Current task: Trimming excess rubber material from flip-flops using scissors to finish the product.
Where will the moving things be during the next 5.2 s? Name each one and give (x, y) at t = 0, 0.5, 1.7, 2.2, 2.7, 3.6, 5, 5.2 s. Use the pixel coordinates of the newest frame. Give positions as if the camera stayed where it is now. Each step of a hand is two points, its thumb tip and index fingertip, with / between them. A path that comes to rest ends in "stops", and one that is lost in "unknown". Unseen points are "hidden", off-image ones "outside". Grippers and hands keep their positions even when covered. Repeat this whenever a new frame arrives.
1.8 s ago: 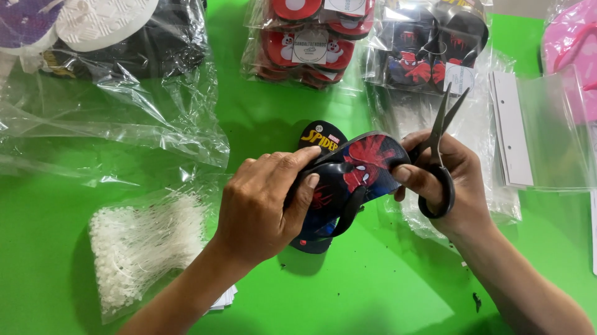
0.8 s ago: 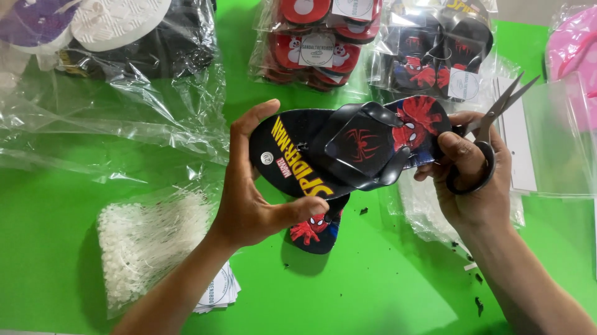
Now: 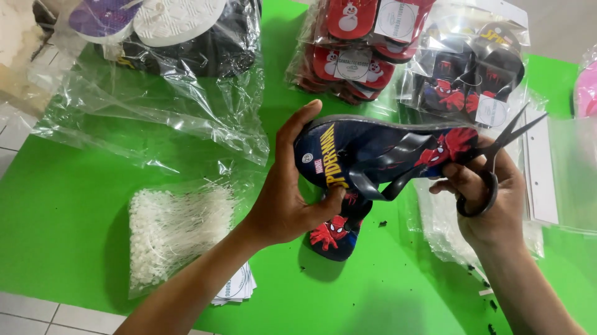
black Spider-Man flip-flop: (382, 153) (374, 157) (353, 165) (357, 199) (377, 232) (380, 236) (371, 226) (365, 214)
black-handled scissors: (487, 160) (482, 174) (453, 183) (465, 179) (402, 206) (405, 210) (422, 204) (437, 206)
left hand: (340, 189)/(312, 109) (316, 174)/(303, 118) (287, 146)/(291, 140) (329, 168)/(318, 129) (357, 196)/(353, 157) (359, 200)/(357, 163) (368, 203)/(364, 181) (353, 181)/(348, 153)
right hand: (453, 169)/(469, 138) (447, 194)/(465, 162) (416, 204)/(419, 182) (432, 194)/(436, 162) (418, 218)/(402, 196) (411, 214)/(407, 204) (400, 216)/(407, 187) (404, 220)/(410, 190)

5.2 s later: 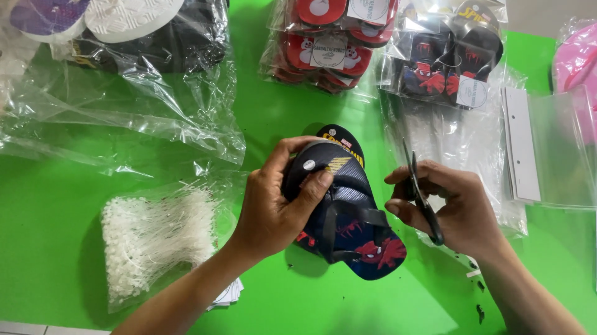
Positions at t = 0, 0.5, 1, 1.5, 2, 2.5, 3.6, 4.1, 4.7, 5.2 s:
black Spider-Man flip-flop: (343, 210) (320, 207) (315, 213) (318, 217) (345, 192) (384, 160) (378, 161) (328, 149) (290, 154) (308, 163)
black Spider-Man flip-flop: (342, 142) (342, 142) (342, 142) (342, 142) (342, 142) (342, 142) (342, 142) (342, 142) (357, 178) (357, 176)
black-handled scissors: (419, 195) (408, 212) (388, 217) (390, 214) (418, 183) (426, 167) (420, 169) (414, 170) (389, 160) (387, 168)
left hand: (328, 178)/(323, 147) (316, 171)/(311, 158) (288, 156)/(294, 185) (285, 154)/(288, 186) (311, 153)/(330, 143) (337, 176)/(350, 182) (346, 193)/(344, 180) (294, 167)/(303, 150) (275, 163)/(269, 134) (296, 174)/(282, 133)
right hand: (387, 212)/(391, 181) (388, 234)/(371, 191) (366, 233)/(364, 198) (369, 237)/(365, 201) (390, 202)/(388, 174) (392, 184)/(400, 155) (388, 186)/(397, 156) (378, 187)/(386, 157) (374, 166)/(378, 146) (371, 175)/(376, 149)

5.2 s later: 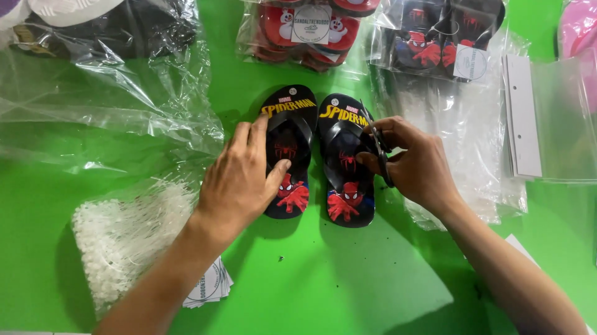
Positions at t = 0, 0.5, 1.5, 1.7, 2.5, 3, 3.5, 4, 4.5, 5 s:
black Spider-Man flip-flop: (286, 151) (263, 147) stops
black Spider-Man flip-flop: (346, 160) (348, 159) (350, 158) (347, 149) (340, 136) (329, 137) (349, 120) (337, 129) (335, 102) (315, 78)
black-handled scissors: (379, 149) (395, 152) (390, 197) (408, 188) (415, 199) (407, 211) (413, 181) (402, 202) (407, 167) (361, 207)
left hand: (281, 161)/(264, 117) (328, 201)/(335, 195) (330, 184)/(341, 176) (351, 192)/(357, 173) (336, 203)/(336, 210) (332, 205)/(317, 214) (331, 196)/(344, 190) (327, 196)/(319, 209) (343, 194)/(330, 176) (311, 168)/(302, 152)
right hand: (361, 158)/(366, 129) (369, 165)/(384, 133) (374, 219)/(389, 179) (380, 207)/(397, 175) (371, 209)/(408, 186) (361, 215)/(397, 189) (366, 197)/(397, 170) (355, 214)/(392, 185) (368, 189)/(388, 156) (374, 224)/(365, 197)

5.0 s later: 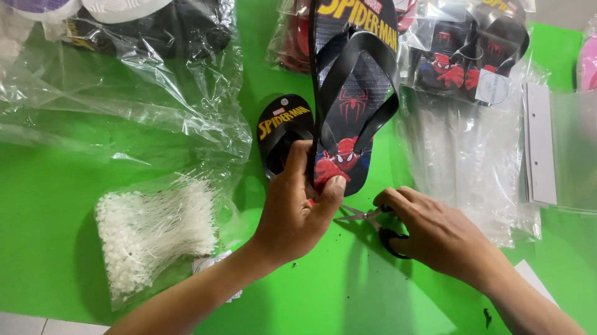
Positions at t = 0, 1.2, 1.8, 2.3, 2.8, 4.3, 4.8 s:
black Spider-Man flip-flop: (351, 93) (370, 124) (385, 128) (380, 120) (385, 126) (430, 149) (426, 151)
black-handled scissors: (376, 221) (400, 199) stops
left hand: (340, 178)/(331, 162) (360, 213)/(348, 192) (368, 219)/(355, 201) (367, 217)/(351, 193) (368, 218)/(353, 199) (370, 224)/(368, 203) (366, 227)/(366, 211)
right hand: (388, 238)/(380, 211) (371, 222)/(359, 192) (371, 229)/(365, 199) (368, 227)/(367, 197) (371, 225)/(362, 200) (389, 212)/(391, 205) (394, 218)/(376, 208)

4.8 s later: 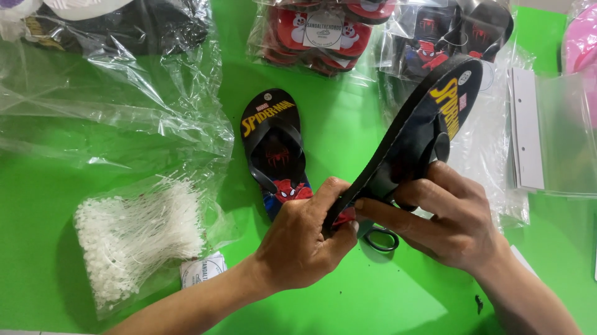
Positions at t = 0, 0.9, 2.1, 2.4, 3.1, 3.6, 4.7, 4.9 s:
black Spider-Man flip-flop: (410, 141) (358, 108) (308, 133) (305, 129) (315, 134) (320, 150) stops
left hand: (353, 222)/(352, 206) (336, 199)/(330, 186) (363, 207)/(313, 144) (339, 192)/(323, 174) (341, 193)/(328, 177) (352, 206)/(353, 195) (318, 201)/(313, 193) (314, 198)/(303, 193)
right hand: (380, 212)/(361, 203) (395, 180)/(406, 146) (355, 209)/(384, 169) (354, 206)/(380, 173) (367, 199)/(364, 157) (375, 205)/(373, 178) (360, 213)/(370, 188) (354, 230)/(364, 189)

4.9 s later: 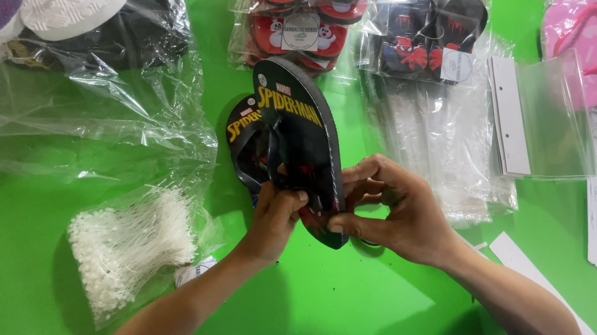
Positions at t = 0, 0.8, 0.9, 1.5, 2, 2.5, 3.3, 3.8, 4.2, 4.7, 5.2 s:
black Spider-Man flip-flop: (302, 154) (316, 160) (318, 162) (337, 169) (324, 156) (326, 161) (318, 171) (324, 181) (321, 182) (328, 180) (319, 163)
left hand: (301, 198)/(291, 193) (306, 203)/(301, 198) (307, 203)/(300, 205) (323, 214)/(323, 219) (337, 204)/(343, 189) (345, 207)/(348, 189) (309, 179)/(296, 163) (318, 198)/(311, 177) (318, 194)/(309, 173) (316, 199)/(312, 178) (295, 191)/(299, 181)
right hand: (334, 226)/(341, 185) (348, 196)/(354, 204) (349, 197)/(355, 199) (394, 140)/(367, 164) (371, 161)/(384, 135) (374, 165)/(385, 140) (384, 172)/(390, 161) (371, 177)/(373, 178) (388, 175)/(387, 171) (371, 179)/(388, 172) (382, 210)/(367, 185)

